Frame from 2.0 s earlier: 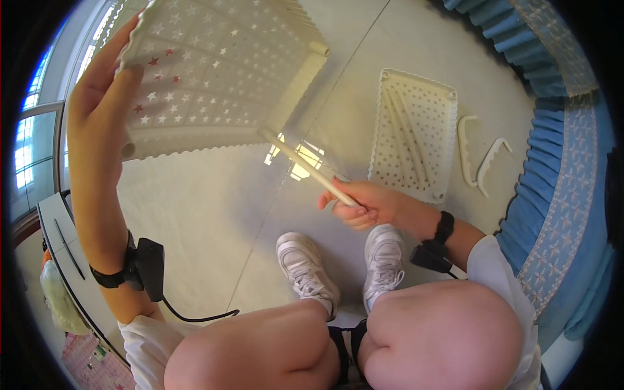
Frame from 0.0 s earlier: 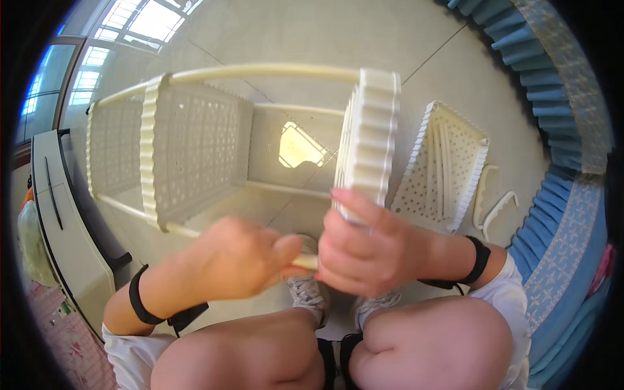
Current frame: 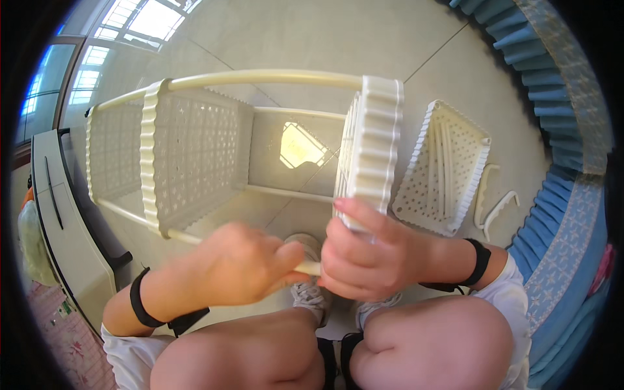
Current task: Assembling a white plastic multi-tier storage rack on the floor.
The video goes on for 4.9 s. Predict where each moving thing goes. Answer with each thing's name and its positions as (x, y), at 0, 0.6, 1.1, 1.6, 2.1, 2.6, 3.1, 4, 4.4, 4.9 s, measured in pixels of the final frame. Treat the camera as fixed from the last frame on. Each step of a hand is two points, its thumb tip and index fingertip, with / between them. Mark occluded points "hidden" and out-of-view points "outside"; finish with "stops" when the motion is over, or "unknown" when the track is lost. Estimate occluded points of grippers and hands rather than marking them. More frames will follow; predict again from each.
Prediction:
white plastic rack frame with wheels: (229, 156) (205, 148) (204, 187) (218, 195) (225, 207) (217, 207) (219, 141) (223, 159) (216, 138) (222, 149)
white perforated basket tray: (371, 156) (364, 177) (350, 252) (367, 235) (362, 204) (370, 209) (348, 127) (384, 131) (388, 113) (400, 176)
white perforated basket tray: (193, 156) (181, 135) (190, 177) (203, 187) (210, 205) (191, 209) (203, 146) (211, 164) (200, 136) (204, 148)
white plastic rod: (297, 112) (293, 105) (295, 149) (308, 139) (296, 126) (284, 122) (256, 31) (273, 53) (271, 214) (262, 261)
white plastic rod: (290, 193) (299, 191) (298, 202) (298, 212) (308, 196) (300, 195) (289, 79) (315, 22) (275, 34) (299, 85)
white plastic rod: (244, 253) (249, 253) (257, 314) (283, 322) (283, 278) (284, 238) (286, 204) (311, 153) (310, 102) (317, 111)
white plastic rod: (265, 76) (264, 66) (258, 189) (248, 235) (252, 285) (233, 309) (251, 244) (301, 229) (309, 189) (290, 189)
left hand: (299, 277)/(279, 258) (282, 208)/(291, 157) (321, 219)/(312, 199) (309, 255)/(297, 243) (303, 295)/(283, 290) (247, 308)/(245, 303) (279, 253)/(273, 249) (295, 67)/(281, 51) (306, 223)/(290, 208) (285, 276)/(264, 262)
right hand: (325, 266)/(338, 255) (374, 205)/(379, 146) (350, 238)/(352, 197) (338, 287)/(342, 239) (340, 301)/(354, 280) (382, 283)/(378, 268) (333, 252)/(344, 246) (368, 102)/(382, 21) (351, 218)/(373, 199) (377, 284)/(378, 273)

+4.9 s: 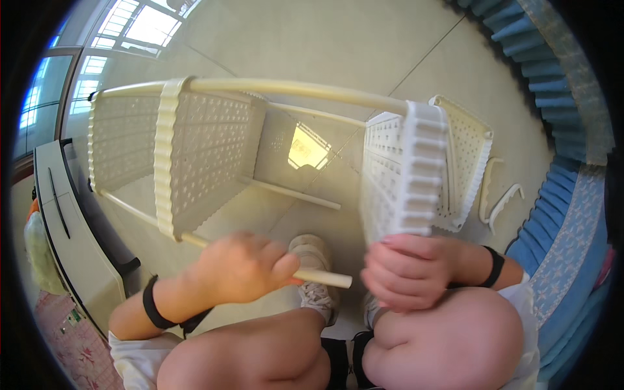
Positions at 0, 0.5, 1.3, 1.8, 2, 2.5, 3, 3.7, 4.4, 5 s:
white plastic rack frame with wheels: (224, 156) (198, 130) (212, 188) (209, 199) (208, 203) (209, 194) (203, 204) (189, 148) (171, 151) (171, 151)
white perforated basket tray: (402, 175) (383, 211) (382, 254) (385, 213) (389, 217) (413, 220) (480, 143) (451, 164) stops
white perforated basket tray: (207, 156) (192, 121) (197, 188) (192, 195) (192, 202) (200, 188) (203, 209) (195, 148) (176, 145) (176, 145)
white plastic rod: (268, 263) (280, 267) (288, 318) (311, 311) (304, 323) (295, 312) (289, 240) (230, 179) stops
white plastic rod: (297, 89) (284, 89) (256, 243) (240, 284) (238, 292) (242, 251) (226, 105) (207, 27) (183, 44) (183, 44)
white plastic rod: (317, 113) (313, 121) (307, 136) (289, 123) (291, 134) (286, 114) (247, 71) (259, 87) stops
white plastic rod: (293, 193) (293, 197) (295, 209) (295, 193) (298, 205) (311, 191) (280, 146) (277, 162) stops
left hand: (291, 278)/(271, 265) (342, 126)/(341, 87) (312, 278)/(296, 262) (298, 302)/(287, 288) (295, 306)/(284, 294) (288, 273)/(259, 255) (232, 140)/(220, 117) (215, 75)/(241, 18) (390, 212)/(403, 204) (384, 212)/(409, 201)
right hand: (381, 284)/(382, 272) (374, 127)/(374, 94) (360, 298)/(362, 267) (352, 307)/(360, 287) (358, 316)/(357, 293) (412, 250)/(403, 237) (571, 119)/(538, 109) (502, 111)/(487, 125) (489, 128)/(494, 123) (488, 129)/(493, 123)

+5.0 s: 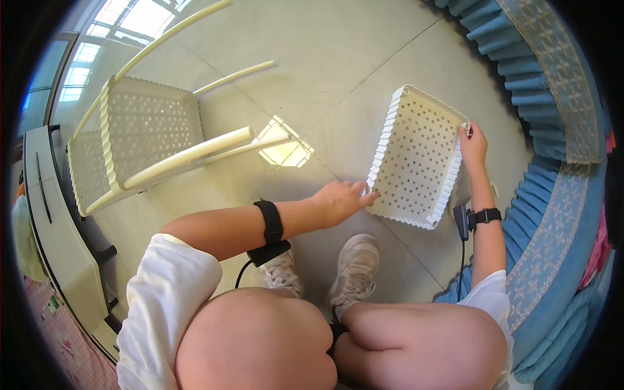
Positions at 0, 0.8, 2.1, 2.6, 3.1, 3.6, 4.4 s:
white plastic rack frame with wheels: (146, 132) (146, 132) (172, 120) (192, 74) (188, 85) (212, 103) (194, 48)
white perforated basket tray: (417, 158) (419, 158) (394, 153) stops
white perforated basket tray: (151, 129) (151, 129) (186, 118) (214, 65) (216, 72) (236, 105) (250, 42)
white plastic rod: (190, 155) (190, 155) (241, 197) (317, 121) (407, 162) hidden hidden
white plastic rod: (168, 33) (168, 33) (282, 44) outside outside (371, 52) (348, 116)
white plastic rod: (234, 76) (234, 76) (282, 88) (314, 54) (318, 61) (338, 98) outside
white plastic rod: (249, 148) (249, 148) (271, 163) (288, 150) (307, 137) (308, 173) hidden
left hand: (348, 202)/(374, 191) (349, 205)/(381, 191) (161, 187)/(137, 175) (180, 111)/(170, 110) (184, 124)/(171, 123) (206, 50)/(197, 8) (226, 118)/(176, 101)
right hand: (460, 124)/(466, 119) (461, 124)/(468, 119) (250, 206)/(268, 213) (343, 130)/(369, 122) (404, 156)/(411, 167) (400, 35)/(388, 47) (336, 123)/(361, 114)

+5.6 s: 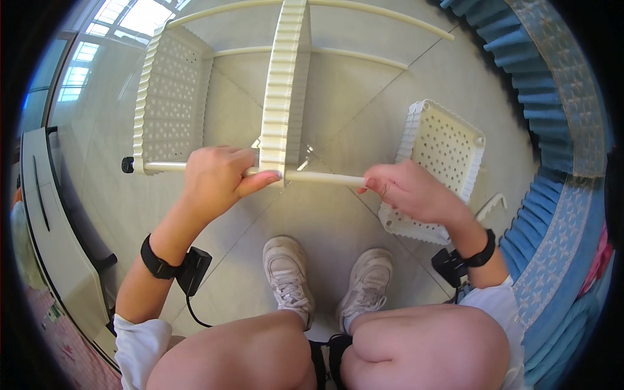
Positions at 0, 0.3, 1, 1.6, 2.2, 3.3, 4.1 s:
white plastic rack frame with wheels: (239, 97) (232, 98) (236, 99) (209, 65) (187, 103) (197, 113) (220, 111)
white perforated basket tray: (286, 88) (279, 89) (278, 87) (284, 49) (251, 69) (236, 76) (280, 86)
white plastic rod: (361, 181) (386, 163) (424, 170) hidden hidden hidden hidden
white plastic rod: (382, 13) (379, 11) (370, 7) (426, 106) (377, 109) (442, 174) hidden
white plastic rod: (359, 56) (359, 55) (356, 52) hidden hidden outside (364, 158)
left hand: (278, 173)/(237, 174) (269, 169)/(231, 172) (270, 10)/outside (272, 127)/(224, 101) (260, 143)/(226, 141) outside (290, 183)/(286, 117)
right hand: (364, 187)/(377, 179) (395, 175)/(407, 167) (425, 171)/(429, 172) (408, 95)/(424, 59) (327, 127)/(361, 110) (448, 156)/(453, 152) (343, 159)/(349, 141)

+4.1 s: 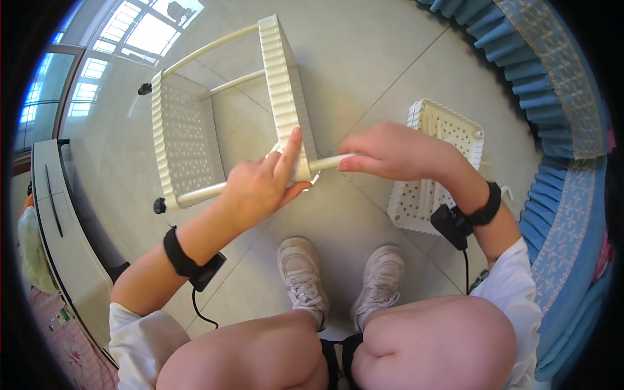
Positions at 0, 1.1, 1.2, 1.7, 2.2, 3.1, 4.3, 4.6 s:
white plastic rack frame with wheels: (234, 122) (235, 118) (229, 122) (239, 168) (245, 175) (247, 137) (242, 147) (214, 160)
white perforated basket tray: (287, 97) (289, 104) (284, 106) (322, 148) (338, 170) (372, 126) (381, 160) (362, 178)
white plastic rod: (366, 157) (450, 168) hidden hidden hidden hidden hidden hidden
left hand: (300, 185)/(294, 124) (268, 183)/(264, 151) (262, 188)/(257, 170) (292, 259)/(280, 249) (277, 291)/(278, 276) (308, 110)/(313, 87) (299, 232)/(326, 188) (313, 120)/(307, 93)
right hand: (347, 159)/(351, 143) (450, 160)/(455, 153) (437, 147)/(444, 134) (303, 261)/(305, 239) (325, 265)/(321, 263) (337, 240)/(328, 248) (358, 261)/(360, 254) (335, 268)/(333, 276)

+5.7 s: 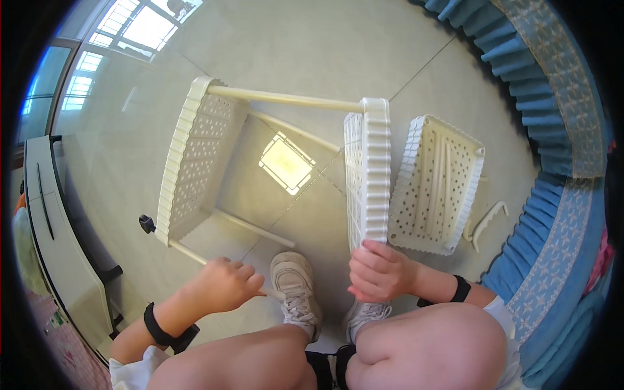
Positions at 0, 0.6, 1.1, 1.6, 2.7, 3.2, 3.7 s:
white plastic rack frame with wheels: (224, 166) (222, 151) (205, 157) (172, 187) (199, 124) stops
white perforated basket tray: (369, 180) (353, 179) (409, 189) (418, 210) (468, 201) (440, 189) (439, 188)
left hand: (259, 291)/(246, 282) (315, 111)/(324, 79) (329, 234)/(325, 210) (234, 265)/(215, 250) (374, 170)/(394, 156) (326, 200)/(325, 192) (318, 212)/(315, 205)
right hand: (351, 283)/(358, 271) (321, 292)/(315, 283) (375, 219)/(389, 192) (425, 300)/(430, 264) (459, 114)/(462, 110) (435, 114)/(437, 111) (436, 112)/(440, 109)

